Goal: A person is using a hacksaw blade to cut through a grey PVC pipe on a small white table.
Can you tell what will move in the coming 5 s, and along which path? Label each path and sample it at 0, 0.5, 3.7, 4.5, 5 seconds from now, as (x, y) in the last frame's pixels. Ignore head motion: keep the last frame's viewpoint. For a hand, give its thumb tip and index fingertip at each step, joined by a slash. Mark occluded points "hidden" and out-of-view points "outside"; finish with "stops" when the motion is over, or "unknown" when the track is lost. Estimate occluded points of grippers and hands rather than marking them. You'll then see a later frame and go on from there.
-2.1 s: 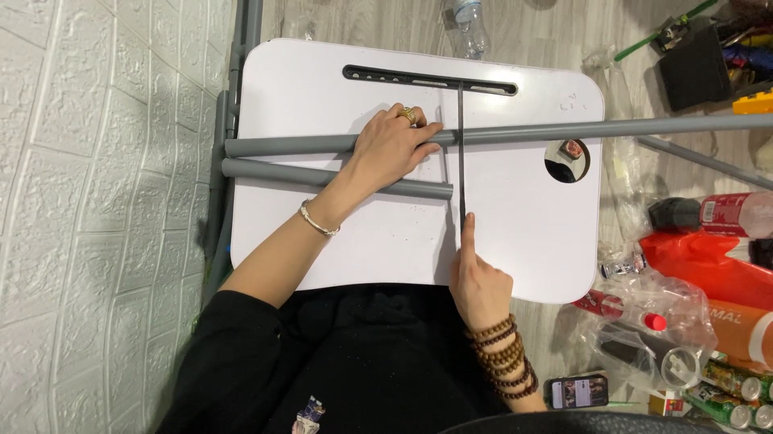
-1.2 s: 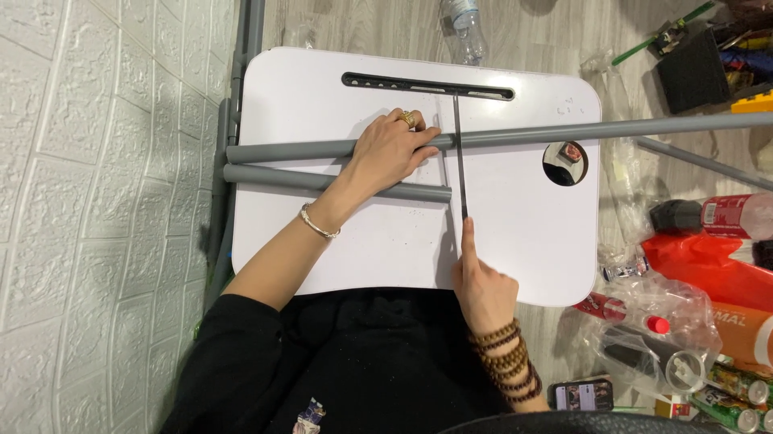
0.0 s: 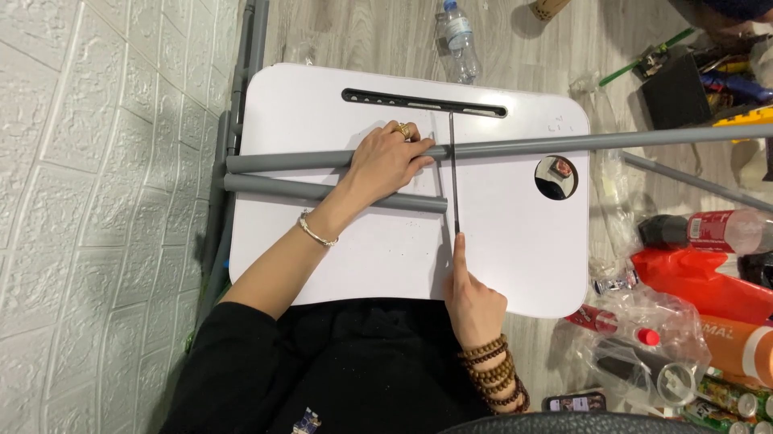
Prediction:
hacksaw blade: (455, 181) (452, 159) (446, 169) (450, 158) (449, 148)
long grey PVC pipe: (498, 148) (501, 150) (465, 155) (474, 155) (472, 154)
right hand: (458, 273)/(461, 228) (456, 255)/(459, 210) (372, 389)/(378, 344) (457, 250)/(456, 211) (451, 238)/(458, 204)

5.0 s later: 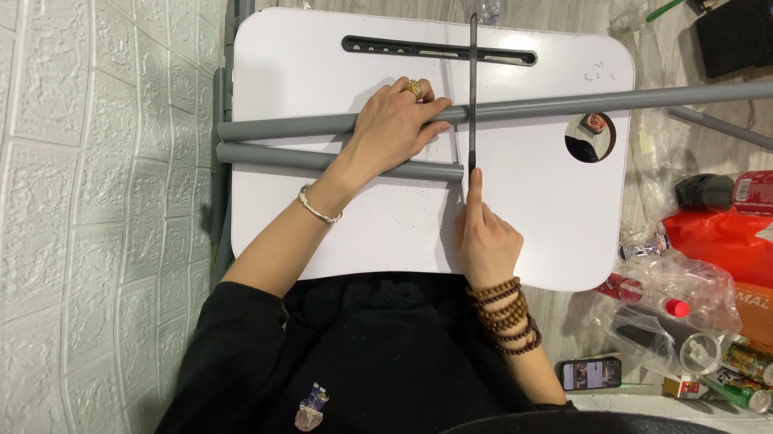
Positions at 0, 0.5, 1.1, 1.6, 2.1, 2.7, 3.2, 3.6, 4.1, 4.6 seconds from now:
hacksaw blade: (472, 102) (472, 125) (469, 115) (482, 78) (467, 78) (465, 76) (466, 142) (468, 149) (466, 93) (469, 108)
right hand: (471, 207)/(481, 168) (476, 222)/(484, 186) (472, 217)/(481, 178) (474, 194)/(487, 158) (470, 191)/(478, 151) (468, 184)/(478, 144) (469, 236)/(477, 202) (474, 243)/(481, 208) (465, 199)/(477, 160) (468, 212)/(478, 173)

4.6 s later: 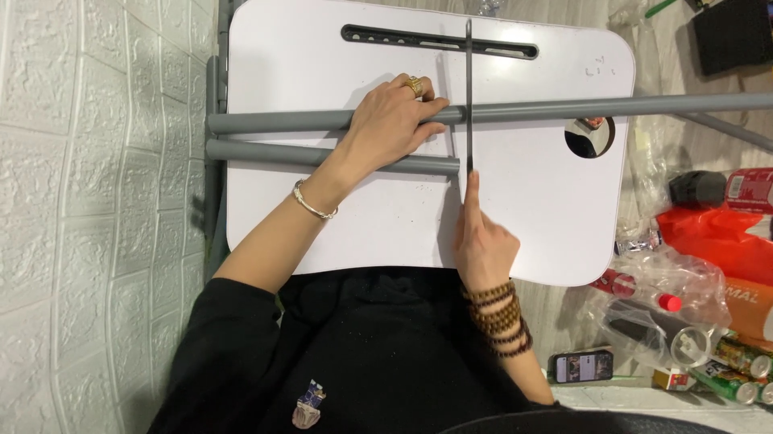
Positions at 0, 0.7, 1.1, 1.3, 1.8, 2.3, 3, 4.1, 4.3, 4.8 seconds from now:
hacksaw blade: (470, 104) (469, 94) (467, 137) (468, 120) (466, 139) (465, 91) (467, 98) (468, 109) (470, 86) (469, 99)
right hand: (467, 210)/(478, 171) (467, 203)/(477, 164) (465, 235)/(475, 200) (461, 220)/(475, 186) (465, 236)/(476, 202) (466, 203)/(477, 161) (464, 206)/(477, 167) (464, 210)/(479, 176) (467, 199)/(475, 154) (467, 208)/(478, 166)

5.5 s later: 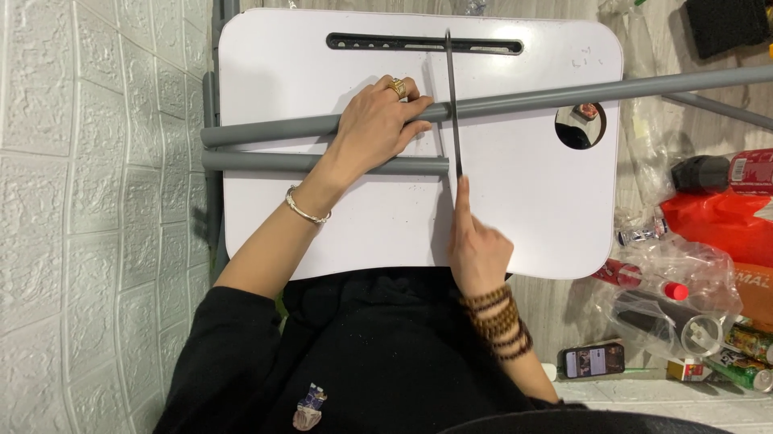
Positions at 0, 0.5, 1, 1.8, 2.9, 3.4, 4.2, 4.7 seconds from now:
hacksaw blade: (454, 113) (457, 160) (456, 119) (457, 156) (453, 126) (452, 111) (450, 98) (452, 150)
right hand: (460, 215)/(469, 175) (468, 258)/(472, 218) (458, 222)/(471, 181) (463, 253)/(472, 217) (461, 232)/(468, 188) (455, 212)/(465, 174) (453, 204)/(462, 163) (460, 242)/(465, 209)

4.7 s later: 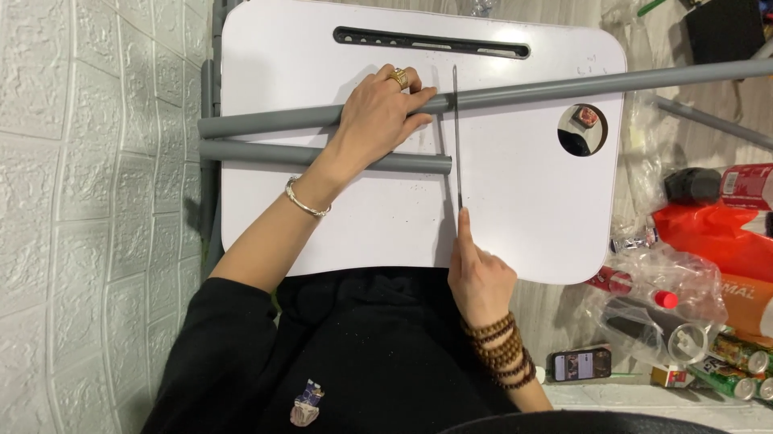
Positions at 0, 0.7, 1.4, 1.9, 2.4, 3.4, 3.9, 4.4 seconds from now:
hacksaw blade: (458, 147) (457, 126) (458, 78) (458, 83) (460, 137) (458, 72) (458, 114) (460, 127)
long grey PVC pipe: (488, 96) (488, 95) (506, 96) (508, 100) (500, 100) stops
right hand: (462, 240)/(468, 207) (455, 225)/(467, 189) (465, 188)/(468, 146) (464, 191)/(467, 148) (463, 233)/(467, 193) (461, 184)/(465, 139) (460, 215)/(462, 174) (465, 228)/(469, 187)

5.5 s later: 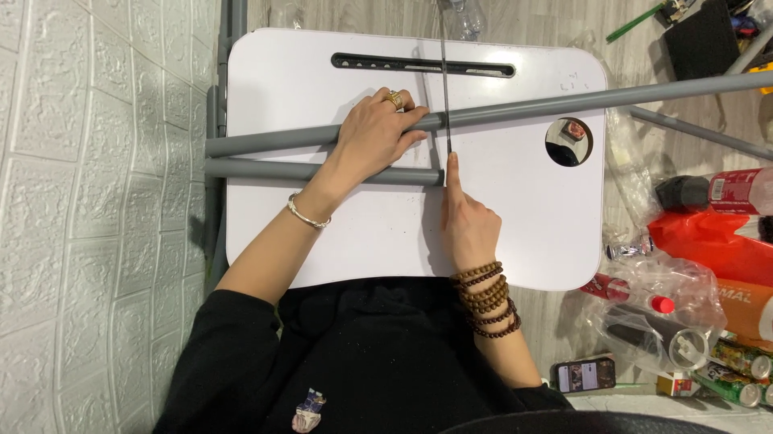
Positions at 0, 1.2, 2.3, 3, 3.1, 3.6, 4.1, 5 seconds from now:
hacksaw blade: (446, 89) (448, 125) (448, 105) (447, 85) (449, 109) (447, 80) (449, 143) (447, 118)
right hand: (453, 193)/(456, 151) (455, 220)/(458, 181) (453, 201)/(459, 164) (454, 184)/(459, 145) (455, 212)/(459, 172) (454, 184)/(458, 141) (455, 240)/(458, 199) (456, 216)/(458, 176)

